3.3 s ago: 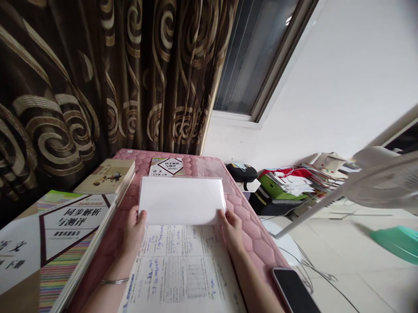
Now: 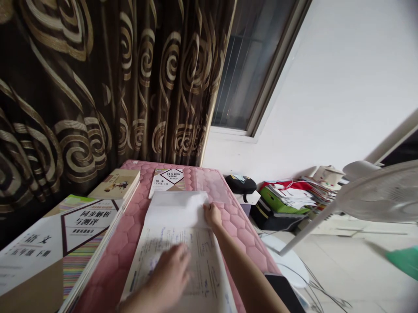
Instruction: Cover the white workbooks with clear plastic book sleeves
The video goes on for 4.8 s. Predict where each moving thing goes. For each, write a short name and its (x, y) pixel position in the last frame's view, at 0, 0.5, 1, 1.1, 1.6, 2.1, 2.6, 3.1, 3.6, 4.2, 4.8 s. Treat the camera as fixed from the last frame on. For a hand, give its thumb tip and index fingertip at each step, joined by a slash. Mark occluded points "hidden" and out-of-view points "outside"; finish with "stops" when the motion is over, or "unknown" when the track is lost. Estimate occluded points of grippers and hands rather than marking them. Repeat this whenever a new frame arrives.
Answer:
workbook with blue and white back cover: (179, 242) (178, 243) (175, 260) (176, 261) (175, 256) stops
clear plastic book sleeve: (178, 210) (176, 212) (176, 230) stops
left hand: (179, 264)/(184, 254) (180, 306)/(183, 292) (186, 294)/(192, 279) (180, 267)/(185, 250) (171, 241)/(171, 225) (151, 236)/(147, 224) (177, 220)/(175, 208) (168, 219)/(170, 207) (156, 213)/(153, 204) (171, 217)/(173, 207) (159, 211)/(155, 205)
right hand: (206, 205)/(205, 207) (207, 209)/(206, 204) (209, 227)/(205, 223) (209, 227)/(204, 223) (193, 226)/(192, 218) (196, 234)/(200, 222) (196, 235)/(199, 223) (170, 214)/(174, 205) (192, 212)/(198, 205) (174, 212)/(176, 204) (197, 212)/(202, 205)

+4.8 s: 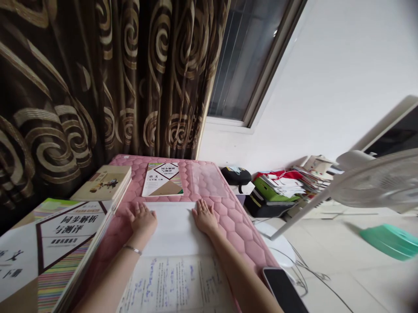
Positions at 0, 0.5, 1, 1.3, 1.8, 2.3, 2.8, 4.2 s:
left hand: (153, 211)/(149, 203) (172, 215)/(172, 203) (169, 214)/(170, 203) (154, 211)/(152, 202) (145, 240)/(142, 228) stops
right hand: (193, 209)/(198, 201) (194, 210)/(199, 201) (182, 210)/(187, 201) (194, 210)/(199, 202) (186, 213)/(190, 207) (142, 204)/(151, 204) (138, 225)/(148, 217) (139, 225)/(148, 219)

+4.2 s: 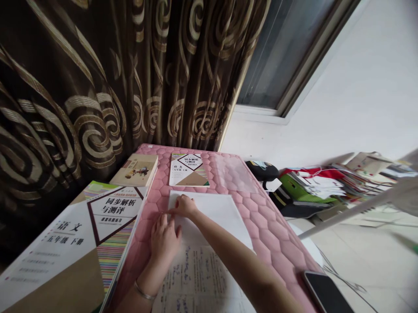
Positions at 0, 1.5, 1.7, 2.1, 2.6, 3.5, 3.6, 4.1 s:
left hand: (176, 226)/(173, 217) (242, 232)/(239, 218) (243, 232)/(239, 219) (243, 232)/(239, 221) (243, 233)/(239, 222) (243, 233)/(238, 224) (243, 234)/(239, 224) (203, 206)/(201, 196)
right hand: (168, 211)/(176, 207) (230, 194)/(236, 197) (232, 201)/(237, 201) (232, 203)/(238, 202) (235, 215)/(241, 212) (234, 210)/(240, 208) (232, 201)/(237, 202) (230, 196)/(232, 197)

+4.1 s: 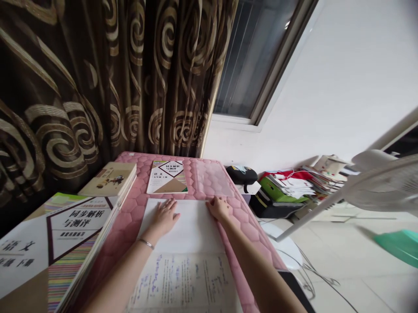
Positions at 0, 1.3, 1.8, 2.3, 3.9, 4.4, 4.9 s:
workbook with blue and white back cover: (182, 254) (179, 257) (173, 258) (196, 254) (190, 247) (169, 254) (155, 248)
clear plastic book sleeve: (183, 224) (179, 227) (174, 230) (225, 248) (226, 242) (205, 242) (154, 249)
left hand: (179, 213)/(179, 203) (169, 232)/(174, 220) unknown
right hand: (207, 202)/(208, 203) (183, 203)/(182, 201) (183, 208)/(184, 199) (233, 225)/(241, 228) unknown

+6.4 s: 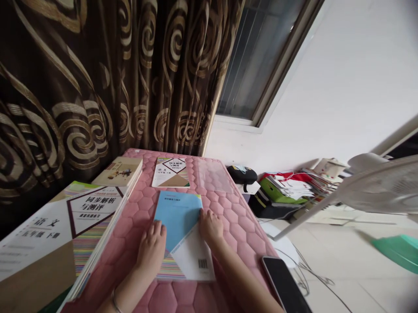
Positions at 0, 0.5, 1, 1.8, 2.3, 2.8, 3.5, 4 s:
left hand: (156, 235)/(161, 226) (165, 246)/(164, 229) (166, 245)/(164, 230) (183, 242)/(183, 224) (163, 253)/(165, 233) (163, 252)/(164, 232) (172, 205)/(171, 196) (172, 205)/(172, 196)
right hand: (203, 215)/(200, 210) (155, 211)/(152, 201) (158, 223)/(156, 209) (185, 205)/(186, 195) (164, 236)/(167, 219) (190, 245)/(192, 227) (185, 244)/(189, 226) (189, 200)/(193, 192)

